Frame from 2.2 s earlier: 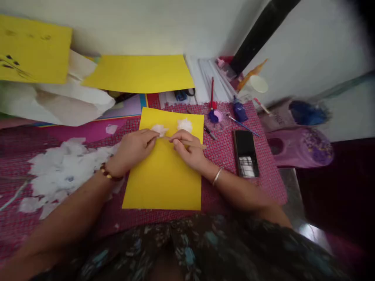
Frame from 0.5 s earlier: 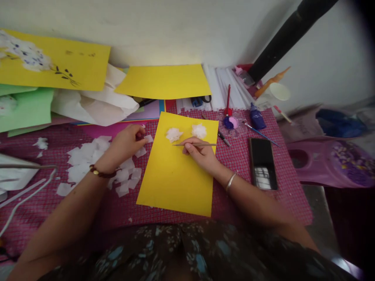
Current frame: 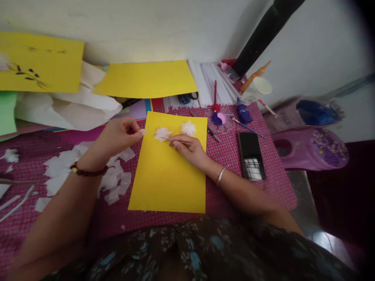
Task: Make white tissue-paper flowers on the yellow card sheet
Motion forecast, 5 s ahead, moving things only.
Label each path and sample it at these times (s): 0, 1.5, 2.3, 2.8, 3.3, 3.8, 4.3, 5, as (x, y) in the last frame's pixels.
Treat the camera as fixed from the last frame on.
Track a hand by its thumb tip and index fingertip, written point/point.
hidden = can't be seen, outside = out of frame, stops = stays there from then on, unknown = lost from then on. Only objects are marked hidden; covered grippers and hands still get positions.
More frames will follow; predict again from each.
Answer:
metal tweezers: (182, 142) (188, 140) (181, 151) (195, 135) (182, 147) (185, 141) (183, 144) (186, 138)
white tissue piece: (142, 132) (163, 138) hidden hidden hidden hidden hidden hidden
white tissue piece: hidden hidden hidden (127, 153) (139, 132) (160, 142) (147, 133) (163, 139)
left hand: (144, 133)/(137, 136) (159, 140)/(158, 140) (152, 132)/(151, 130) (124, 153)/(123, 150) (142, 135)/(134, 133) (157, 141)/(157, 142) (149, 132)/(143, 133) (162, 139)/(163, 133)
right hand: (171, 142)/(167, 144) (178, 138)/(173, 143) (171, 148)/(166, 148) (189, 129)/(183, 137) (171, 148)/(166, 148) (174, 138)/(169, 139) (171, 143)/(167, 145) (176, 136)/(172, 138)

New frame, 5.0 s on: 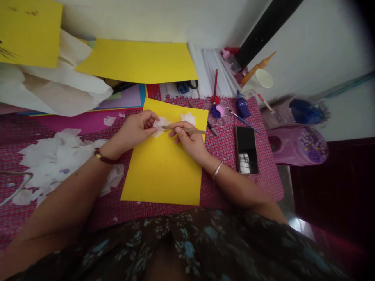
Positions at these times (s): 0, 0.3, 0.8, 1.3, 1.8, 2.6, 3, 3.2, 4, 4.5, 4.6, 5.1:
metal tweezers: (184, 130) (185, 132) (175, 142) (177, 145) (186, 131) (182, 134) (182, 133) (182, 133) (184, 133) (180, 133) stops
white tissue piece: (110, 121) (110, 121) (110, 121) (110, 121) (110, 121) (111, 121) (107, 118) (130, 116) (143, 125) stops
left hand: (158, 129)/(159, 123) (159, 129)/(158, 123) (158, 128)/(159, 124) (155, 123)/(154, 121) (98, 93)/(100, 95) (117, 127)/(108, 132) (111, 123)/(104, 128) (137, 120)/(131, 120) (152, 132)/(153, 127) (153, 126)/(153, 128) (153, 127)/(153, 130) (151, 128)/(151, 127)
right hand: (173, 126)/(168, 129) (178, 129)/(172, 132) (169, 140)/(162, 141) (168, 143)/(164, 144) (178, 128)/(176, 134) (174, 130)/(174, 136) (176, 129)/(173, 135) (174, 130)/(170, 134) (178, 128)/(174, 134) (172, 130)/(167, 134) (172, 130)/(168, 134) (171, 134)/(167, 136)

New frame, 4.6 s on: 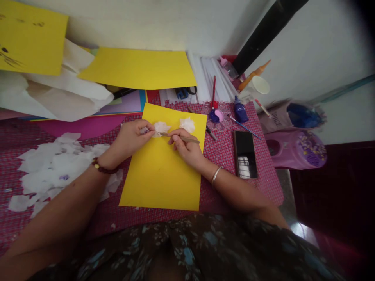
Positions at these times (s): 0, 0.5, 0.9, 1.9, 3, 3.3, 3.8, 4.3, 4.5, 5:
metal tweezers: (179, 138) (178, 139) (174, 143) (182, 147) (189, 134) (181, 136) (173, 150) (191, 134) (186, 135) (186, 135)
white tissue piece: (144, 130) (144, 129) (147, 130) (143, 128) (161, 135) (160, 135) (159, 130) hidden hidden hidden
left hand: (153, 132)/(152, 134) (151, 133)/(151, 131) (153, 134)/(151, 131) (148, 133)/(147, 129) (159, 135)/(155, 137) (156, 133)/(156, 136) (156, 130)/(155, 133) (107, 120)/(105, 126) (104, 148)/(103, 148) (95, 155)/(92, 140)
right hand: (172, 135)/(167, 139) (171, 139)/(166, 140) (167, 142)/(161, 143) (172, 145)/(167, 147) (183, 128)/(180, 136) (174, 134)/(171, 139) (168, 150)/(162, 152) (182, 127)/(180, 137) (179, 128)/(178, 138) (178, 129)/(177, 138)

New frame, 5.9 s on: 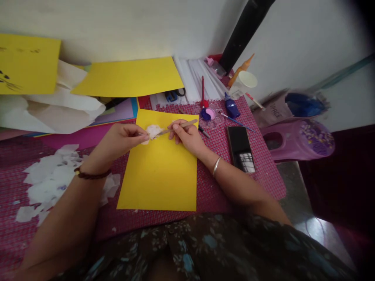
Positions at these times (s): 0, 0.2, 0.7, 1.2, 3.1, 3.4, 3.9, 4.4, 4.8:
white tissue piece: (146, 140) (146, 142) (156, 138) (156, 135) hidden hidden hidden hidden hidden
white tissue piece: hidden hidden hidden hidden (129, 148) (160, 146) (158, 135) stops
left hand: (149, 137)/(146, 141) (147, 141)/(148, 142) (154, 139)/(153, 141) (153, 136)/(151, 138) (129, 146)/(125, 151) (157, 144)/(154, 149) (155, 137)/(150, 139) (154, 137)/(150, 140) (154, 140)/(148, 140)
right hand: (169, 122)/(169, 130) (167, 121)/(167, 128) (172, 119)/(173, 126) (169, 131)/(166, 136) (173, 120)/(173, 129) (170, 118)/(171, 127) (172, 121)/(173, 131) (170, 124)/(171, 132) (167, 127)/(166, 134)

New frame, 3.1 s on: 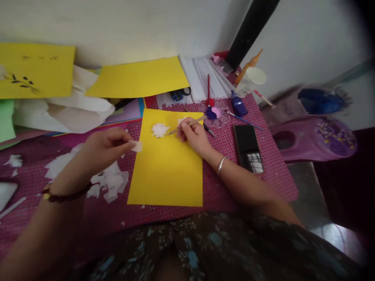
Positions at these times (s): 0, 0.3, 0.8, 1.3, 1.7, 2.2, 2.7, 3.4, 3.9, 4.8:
metal tweezers: (185, 126) (185, 123) (187, 126) (185, 128) (183, 129) (193, 123) (188, 127) (186, 132) (180, 142) (181, 122)
white tissue piece: (137, 146) (166, 145) (163, 133) (163, 135) (162, 134) hidden hidden hidden hidden hidden
white tissue piece: hidden hidden hidden hidden hidden hidden (109, 156) (121, 154) (162, 143) (144, 134)
left hand: (136, 144)/(132, 149) (162, 143)/(160, 147) (161, 136)/(156, 137) (160, 135)/(156, 139) (160, 139)/(154, 139) (135, 128)/(128, 129) (106, 156)/(102, 156) (120, 154)/(118, 155) (162, 145)/(155, 142) (143, 134)/(141, 136)
right hand: (179, 119)/(179, 128) (175, 117)/(177, 126) (177, 120)/(179, 130) (175, 123)/(176, 131) (173, 125)/(172, 133) (184, 114)/(183, 127) (180, 120)/(181, 130) (176, 130)/(174, 134) (169, 138)/(167, 138) (172, 118)/(169, 126)

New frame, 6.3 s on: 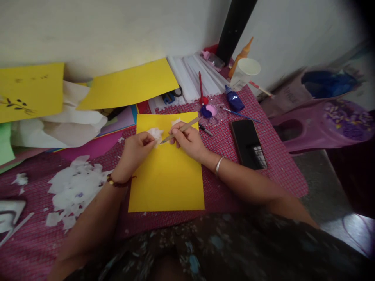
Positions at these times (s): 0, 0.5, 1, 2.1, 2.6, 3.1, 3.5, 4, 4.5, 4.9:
metal tweezers: (179, 131) (171, 140) (171, 152) (178, 136) (176, 137) (176, 136) (176, 133) (178, 132) (169, 141) (169, 153)
white tissue piece: hidden hidden hidden hidden hidden (84, 166) (135, 149) (155, 139) (155, 137) (151, 135)
left hand: (155, 142)/(153, 145) (156, 143)/(149, 144) (157, 147)/(148, 144) (100, 170)/(97, 173) (98, 169)/(99, 167) (80, 168)/(78, 170) (135, 150)/(129, 152) (152, 139)/(151, 142) (151, 137)/(149, 139) (147, 135)/(142, 138)
right hand: (169, 128)/(169, 135) (164, 139)/(159, 142) (165, 148)/(159, 151) (164, 135)/(169, 142) (164, 136)/(168, 142) (163, 137)/(165, 140) (166, 132)/(163, 134) (167, 131)/(166, 135) (165, 143)/(159, 146) (164, 151)/(160, 152)

